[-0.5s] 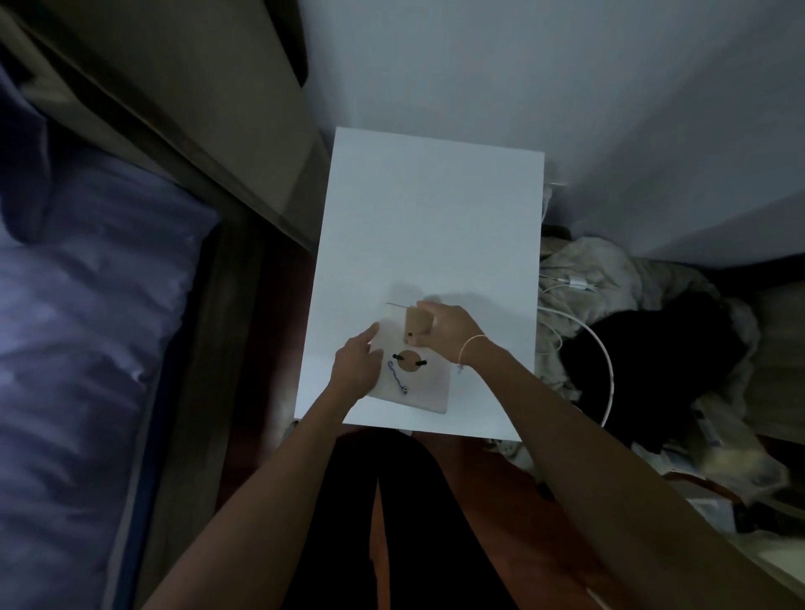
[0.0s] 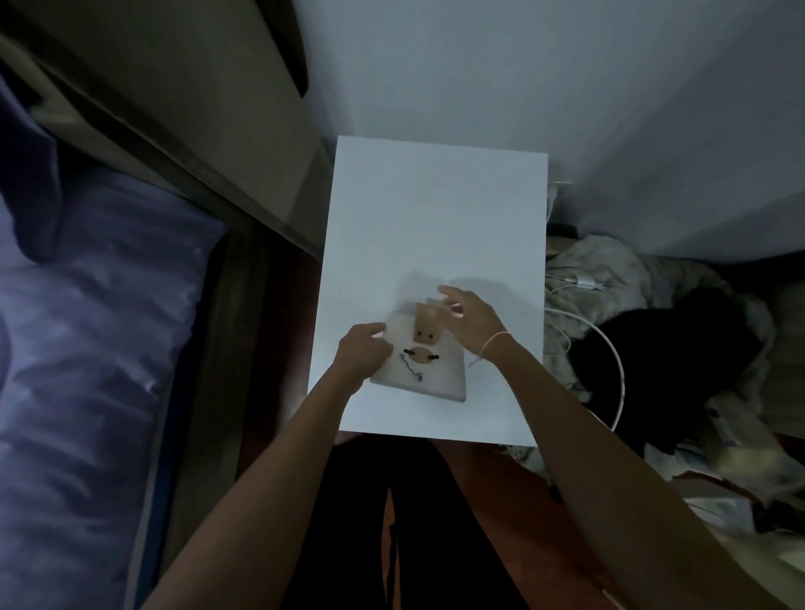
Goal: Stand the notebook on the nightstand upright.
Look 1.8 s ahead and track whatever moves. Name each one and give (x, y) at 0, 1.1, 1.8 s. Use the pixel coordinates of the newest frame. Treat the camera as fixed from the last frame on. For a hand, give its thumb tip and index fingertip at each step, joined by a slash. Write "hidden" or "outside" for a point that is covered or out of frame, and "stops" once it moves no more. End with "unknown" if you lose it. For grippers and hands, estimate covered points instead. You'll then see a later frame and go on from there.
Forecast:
white notebook with cartoon cover and back stand: (421, 356) (444, 283) (443, 175)
left hand: (386, 344)/(387, 326) (396, 303)/(408, 274) (406, 207)/(396, 169)
right hand: (435, 313)/(438, 293) (474, 297)/(473, 287) (471, 212)/(484, 174)

